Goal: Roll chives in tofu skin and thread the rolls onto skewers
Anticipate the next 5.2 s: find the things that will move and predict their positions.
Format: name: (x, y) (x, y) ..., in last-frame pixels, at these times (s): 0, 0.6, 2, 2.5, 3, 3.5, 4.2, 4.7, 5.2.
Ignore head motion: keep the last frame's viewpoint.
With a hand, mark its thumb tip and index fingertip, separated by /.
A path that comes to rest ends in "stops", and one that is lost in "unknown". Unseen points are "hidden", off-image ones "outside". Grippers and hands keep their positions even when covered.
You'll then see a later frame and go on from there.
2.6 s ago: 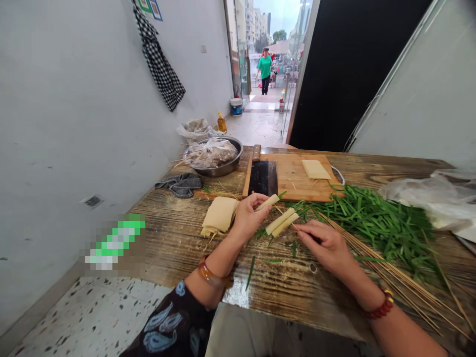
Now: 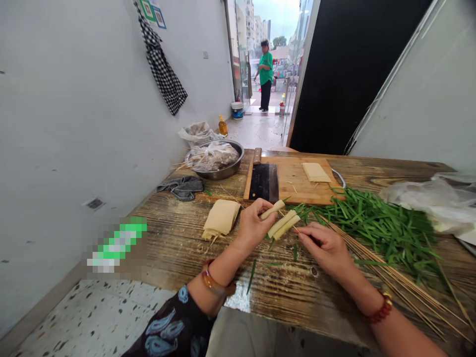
tofu skin chive roll: (273, 209) (281, 213) (282, 218) (287, 212) (280, 217) stops
bamboo skewer with tofu rolls: (285, 225) (287, 224) (286, 227) (293, 219) (286, 223) stops
left hand: (275, 214)/(274, 213) (281, 216)/(282, 216) (287, 216)/(286, 229) (286, 223)/(286, 223) (274, 213)/(276, 212) (259, 198)/(261, 197) (228, 200)/(231, 192) (194, 228)/(195, 217) (201, 235)/(202, 230)
right hand: (300, 235)/(292, 235) (301, 234)/(293, 234) (298, 234)/(288, 233) (303, 227)/(297, 226) (298, 229)/(292, 227) (313, 233)/(305, 228) (299, 276)/(290, 272) (301, 279)/(291, 276) (302, 281)/(291, 276)

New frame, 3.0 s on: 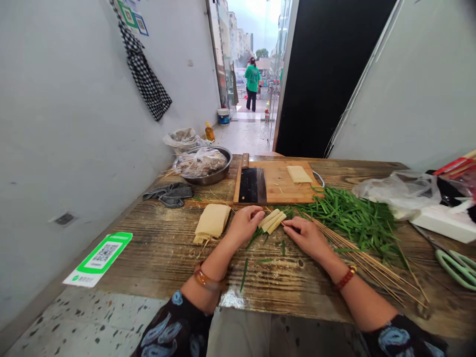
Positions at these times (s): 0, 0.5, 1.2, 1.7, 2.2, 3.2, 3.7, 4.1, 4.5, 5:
square tofu skin sheet: (213, 219) (213, 219) (213, 219) (213, 219) (213, 219) (216, 221) (218, 217) (217, 212) (212, 217) (265, 272)
left hand: (264, 213)/(265, 212) (249, 200)/(251, 199) (220, 203)/(222, 195) (187, 232)/(187, 223) (194, 239)/(194, 235) (213, 232)/(217, 230) (211, 223)/(214, 227) (210, 216)/(209, 216) (205, 212)/(204, 219) (265, 286)/(269, 282)
right hand: (286, 227)/(280, 226) (299, 228)/(292, 225) (288, 268)/(280, 267) (289, 272)/(281, 270) (291, 273)/(281, 270) (289, 273)/(282, 270) (289, 270)/(281, 268) (289, 264)/(281, 264) (289, 272)/(281, 270) (292, 270)/(283, 269)

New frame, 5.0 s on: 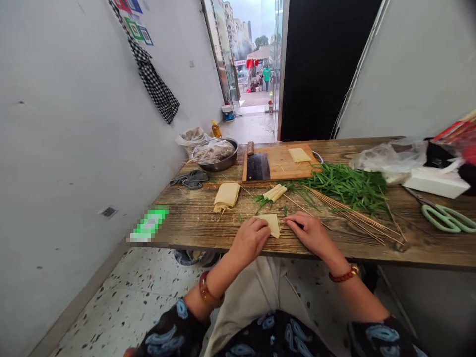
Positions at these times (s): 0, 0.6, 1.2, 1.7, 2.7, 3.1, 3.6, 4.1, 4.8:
square tofu skin sheet: (269, 225) (273, 213) (275, 215) (274, 216) (275, 217) (274, 222) stops
handful of green chives: hidden hidden (354, 174) (355, 165) (355, 152) (343, 170) (361, 144) (300, 178) (306, 179)
left hand: (269, 231)/(272, 231) (279, 243)/(282, 225) (280, 239)/(282, 223) (280, 240)/(282, 223) (280, 243)/(282, 225) (281, 244)/(280, 230) (278, 239)/(279, 227) (272, 181)/(274, 177) (304, 184)/(306, 186)
right hand: (289, 222)/(283, 223) (283, 224)/(278, 217) (348, 182)/(357, 179) (360, 164)/(361, 168) (359, 152)/(358, 156) (345, 172)/(347, 174) (355, 142)/(348, 149) (307, 177)/(298, 177) (312, 180)/(302, 172)

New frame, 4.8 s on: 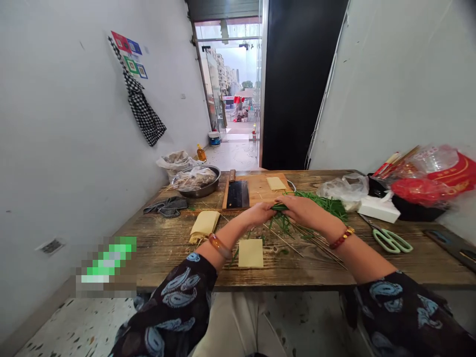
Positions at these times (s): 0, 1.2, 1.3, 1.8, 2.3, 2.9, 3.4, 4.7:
handful of green chives: (280, 210) (275, 209) (275, 210) (273, 208) (262, 214) (255, 242) (248, 244) (227, 237)
left hand: (277, 214)/(279, 217) (275, 212)/(269, 217) (275, 212)/(270, 218) (275, 212)/(273, 218) (269, 215)/(265, 221) (256, 240)/(256, 246) unknown
right hand: (284, 211)/(276, 203) (277, 214)/(274, 194) (276, 216)/(273, 193) (279, 207)/(271, 207) (265, 213)/(257, 204) (263, 240)/(255, 236) (255, 235)/(250, 236) (259, 245)/(260, 250)

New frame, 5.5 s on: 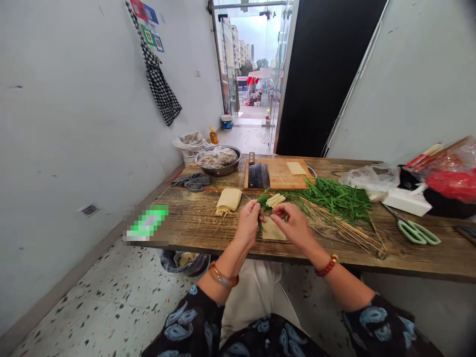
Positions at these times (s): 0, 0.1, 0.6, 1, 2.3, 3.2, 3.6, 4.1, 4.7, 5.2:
handful of green chives: (262, 211) (269, 208) (277, 227) (276, 230) (275, 231) hidden hidden hidden hidden hidden
left hand: (265, 203)/(265, 207) (268, 207)/(269, 210) (278, 225)/(277, 224) (272, 230)/(277, 230) (271, 232)/(270, 235) (273, 229)/(272, 234) (272, 226)/(271, 232) (275, 229)/(276, 233) stops
right hand: (269, 215)/(270, 212) (275, 215)/(271, 204) (282, 226)/(276, 224) (281, 231)/(276, 230) (278, 239)/(277, 233) (281, 232)/(278, 233) (281, 230)/(279, 232) (280, 228)/(279, 232) (280, 229)/(279, 232) (285, 225)/(281, 227)

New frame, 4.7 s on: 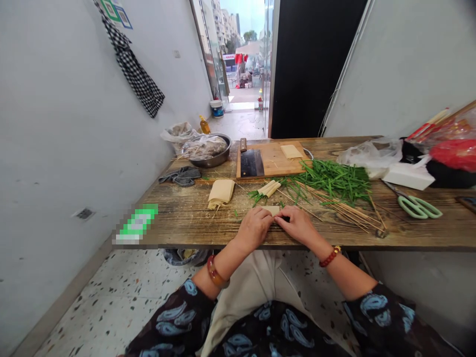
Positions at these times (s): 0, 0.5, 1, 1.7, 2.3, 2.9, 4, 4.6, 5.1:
left hand: (273, 222)/(273, 224) (272, 220)/(272, 226) (272, 221)/(272, 225) (269, 220)/(269, 223) (270, 216)/(270, 220) (272, 217)/(270, 220) (271, 213)/(269, 216) (265, 205)/(267, 208) (271, 211)/(270, 213)
right hand: (276, 218)/(275, 222) (280, 214)/(277, 216) (279, 224)/(275, 222) (275, 222)/(273, 222) (275, 219)/(275, 220) (285, 208)/(279, 209) (275, 214)/(273, 215) (274, 210)/(274, 213) (275, 210)/(274, 210)

